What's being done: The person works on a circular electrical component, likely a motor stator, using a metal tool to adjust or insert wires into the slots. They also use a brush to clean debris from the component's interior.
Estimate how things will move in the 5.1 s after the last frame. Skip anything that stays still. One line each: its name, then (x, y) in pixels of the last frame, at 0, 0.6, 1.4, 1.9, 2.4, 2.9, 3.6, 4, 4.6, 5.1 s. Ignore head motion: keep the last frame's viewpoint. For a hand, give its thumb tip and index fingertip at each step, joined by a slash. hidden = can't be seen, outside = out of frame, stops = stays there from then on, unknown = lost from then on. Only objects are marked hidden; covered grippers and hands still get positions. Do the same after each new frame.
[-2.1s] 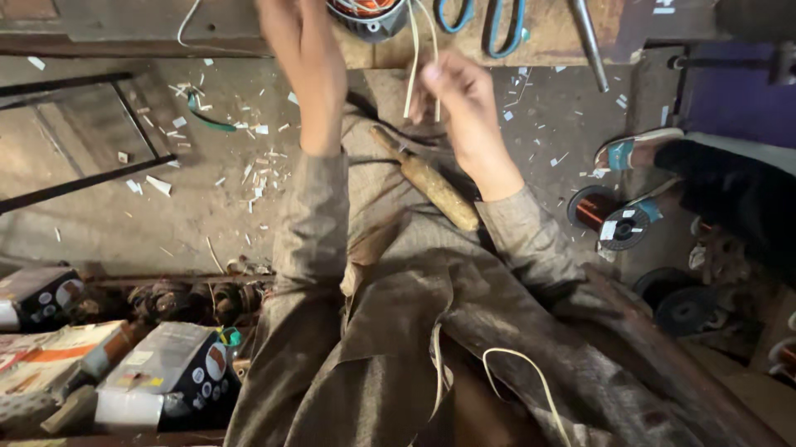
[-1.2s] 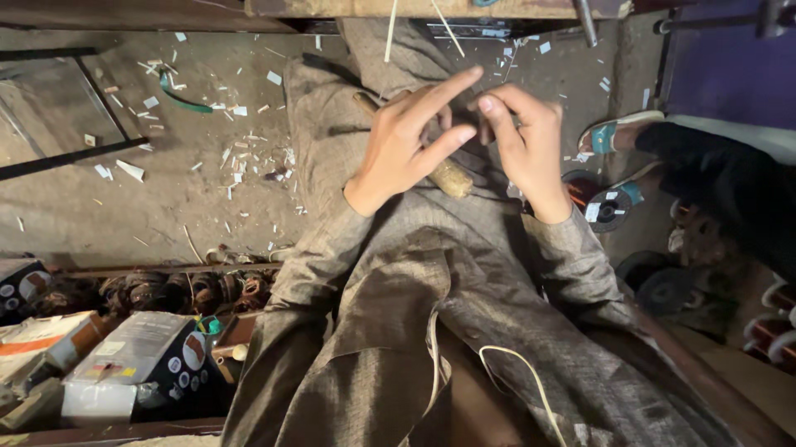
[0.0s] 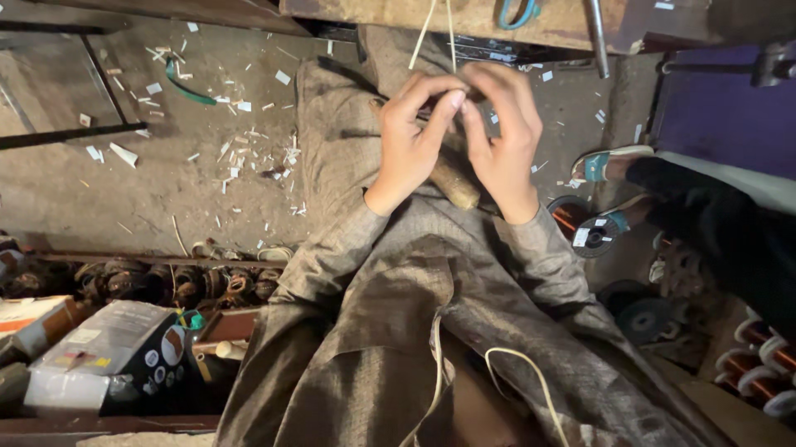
left hand: (455, 97)/(459, 89) (502, 122)/(492, 67) (387, 96)/(392, 97) (421, 62)/(415, 59) (331, 62)/(335, 66) (447, 88)/(454, 70) (449, 83)/(457, 61) (453, 93)/(447, 71) (441, 135)/(432, 103) (405, 122)/(411, 84)
right hand: (468, 104)/(478, 77) (509, 68)/(510, 65) (477, 82)/(468, 71) (445, 68)/(443, 78) (458, 86)/(452, 89) (478, 114)/(484, 108) (476, 76)/(486, 64) (458, 78)/(463, 70) (502, 66)/(495, 69) (421, 104)/(420, 104)

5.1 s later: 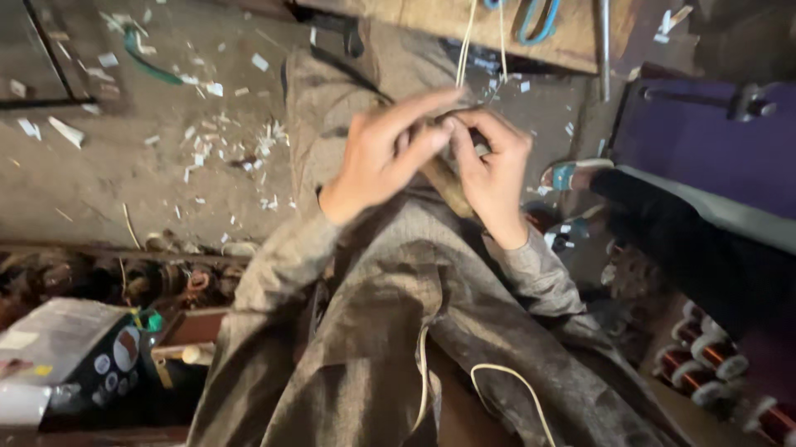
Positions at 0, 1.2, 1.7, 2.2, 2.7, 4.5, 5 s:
left hand: (440, 138)/(449, 100) (452, 69)/(462, 60) (470, 63)/(484, 44) (464, 63)/(475, 39) (462, 60)/(472, 54) outside (463, 25)/outside
right hand: (451, 119)/(449, 118) (528, 33)/(539, 39) (481, 97)/(488, 91) (481, 91)/(489, 90) (512, 48)/(522, 33) (534, 51)/(544, 51) outside

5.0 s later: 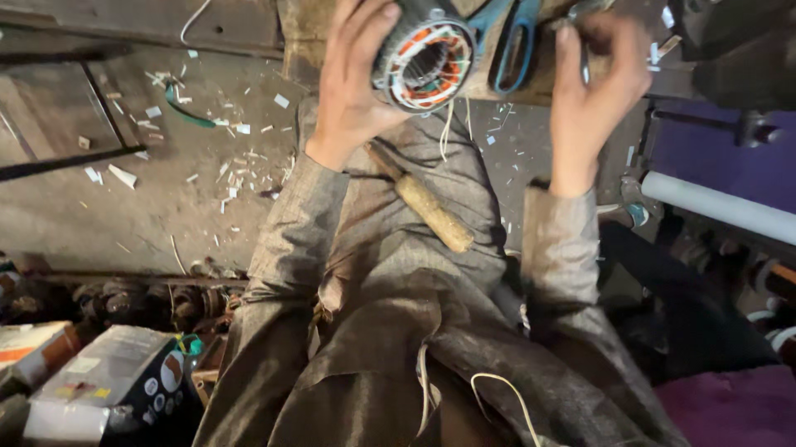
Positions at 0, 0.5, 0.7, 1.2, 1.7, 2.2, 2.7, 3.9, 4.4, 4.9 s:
motor stator with copper windings in a grey housing: (423, 60) (399, 22) (397, 9) (401, 30) (395, 22) (389, 12) (387, 15) (412, 31) stops
large scissors with blue handles: (510, 27) (497, 60) (522, 52) (527, 192) (639, 110) outside (554, 9) outside (630, 27) (637, 0)
left hand: (431, 91)/(389, 9) (408, 74)/outside (406, 62)/outside (453, 58)/(342, 9) (418, 100)/(396, 42) (410, 80)/(407, 35) (414, 88)/(404, 56) (419, 95)/(410, 68) (430, 91)/(421, 60) (450, 82)/(435, 52)
right hand: (565, 30)/(587, 24) (493, 7)/outside (502, 45)/(545, 3) (516, 191)/(540, 177) (615, 111)/(625, 72) (509, 27)/outside (473, 49)/outside (489, 40)/(463, 11) (495, 53)/(473, 26) (490, 55)/(461, 30)

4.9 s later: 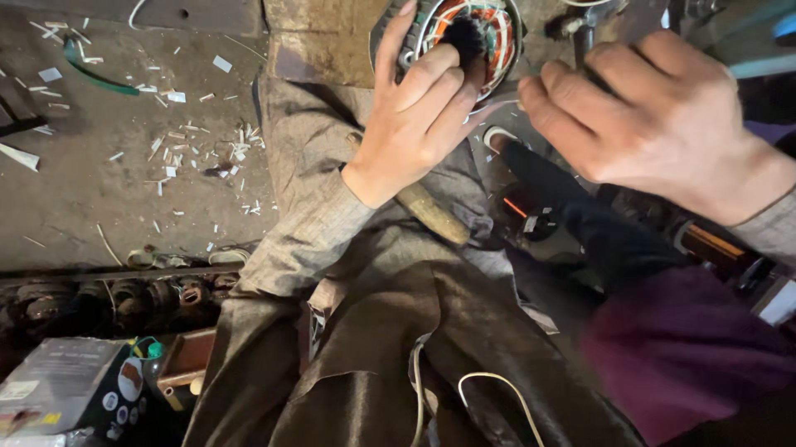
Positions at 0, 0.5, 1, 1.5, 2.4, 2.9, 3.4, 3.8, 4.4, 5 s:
large scissors with blue handles: (715, 52) (573, 61) (583, 65) (671, 50) (683, 40) (674, 58) (569, 79) (567, 69) (661, 108) (672, 66)
left hand: (483, 103)/(477, 76) (425, 92)/(446, 74) (440, 89)/(457, 75) (441, 84)/(464, 65) (450, 93)/(466, 69) (471, 108)/(475, 62) (421, 101)/(427, 91) (438, 107)/(446, 95) (470, 101)/(472, 86) (433, 130)/(435, 88)
right hand: (558, 99)/(529, 70) (551, 83)/(540, 51) (545, 81)/(547, 49) (540, 89)/(545, 51) (544, 90)/(531, 67) (552, 103)/(540, 78) (507, 81)/(504, 57) (507, 99)/(522, 68) (522, 119)/(525, 97) (545, 85)/(561, 66)

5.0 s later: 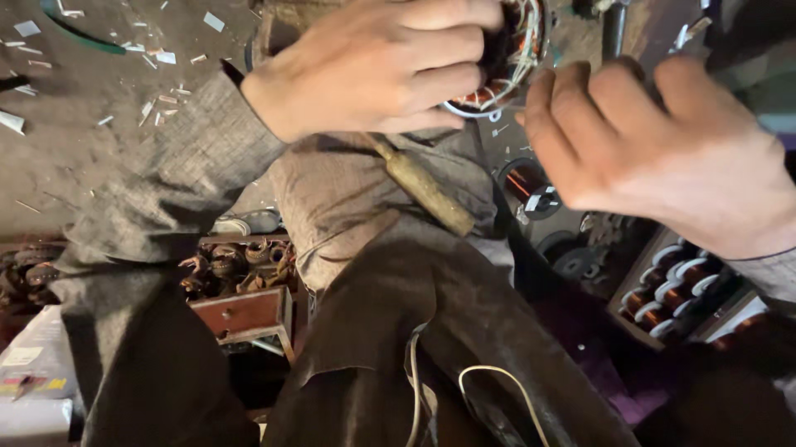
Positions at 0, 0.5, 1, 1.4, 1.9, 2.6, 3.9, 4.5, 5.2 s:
motor stator with copper windings in a grey housing: (488, 47) (486, 51) (488, 49) (503, 57) (500, 59) (495, 56) (505, 55) (506, 60) (507, 41)
large scissors with blue handles: (721, 87) (611, 94) (744, 93) (731, 104) (738, 93) (731, 91) (732, 114) (642, 126) (680, 8)
left hand: (443, 131)/(448, 86) (455, 123)/(465, 95) (492, 117)/(491, 94) (521, 129)/(514, 84) (468, 137)/(470, 84) (499, 128)/(490, 87) (525, 100)/(520, 71) (442, 142)/(400, 19) (493, 109)/outside
right hand: (573, 95)/(593, 75) (535, 107)/(571, 68) (552, 110)/(577, 86) (591, 124)/(587, 87) (575, 101)/(596, 66) (578, 108)/(587, 84) (593, 113)/(596, 86) (645, 140)/(659, 102) (675, 53)/(681, 20)

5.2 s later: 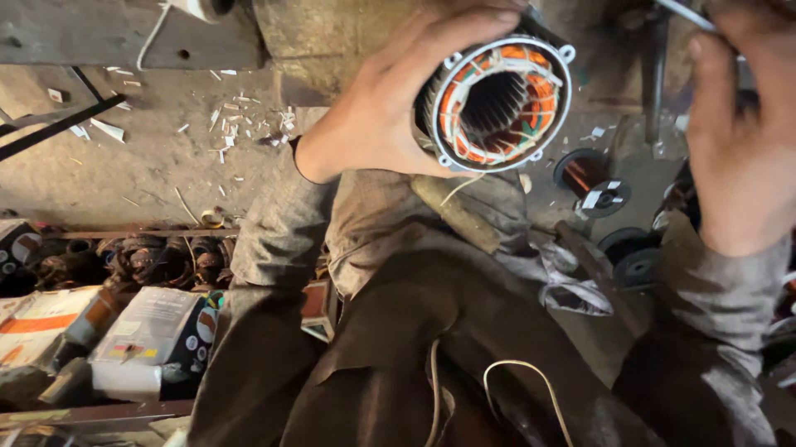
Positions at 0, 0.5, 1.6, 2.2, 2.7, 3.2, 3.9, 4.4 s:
motor stator with copper windings in a grey housing: (495, 99) (506, 69) (530, 100) (531, 104) (531, 99) (526, 89) (472, 117) (451, 67)
large scissors with blue handles: (721, 37) (710, 48) (588, 156) (557, 181) hidden hidden hidden hidden
left hand: (487, 161)/(493, 24) (540, 146)/(450, 12) (510, 150)/(531, 79) (525, 155)/(520, 87) (538, 154)/(472, 42) (552, 126)/(473, 18) (424, 155)/(442, 80) (360, 76)/(461, 34)
right hand: (714, 88)/(721, 52) (711, 80)/(723, 41) (614, 178)/(630, 141) (582, 194)/(592, 165) (689, 74)/(707, 54) (658, 10)/outside (758, 150)/(721, 96) (581, 84)/(550, 46)

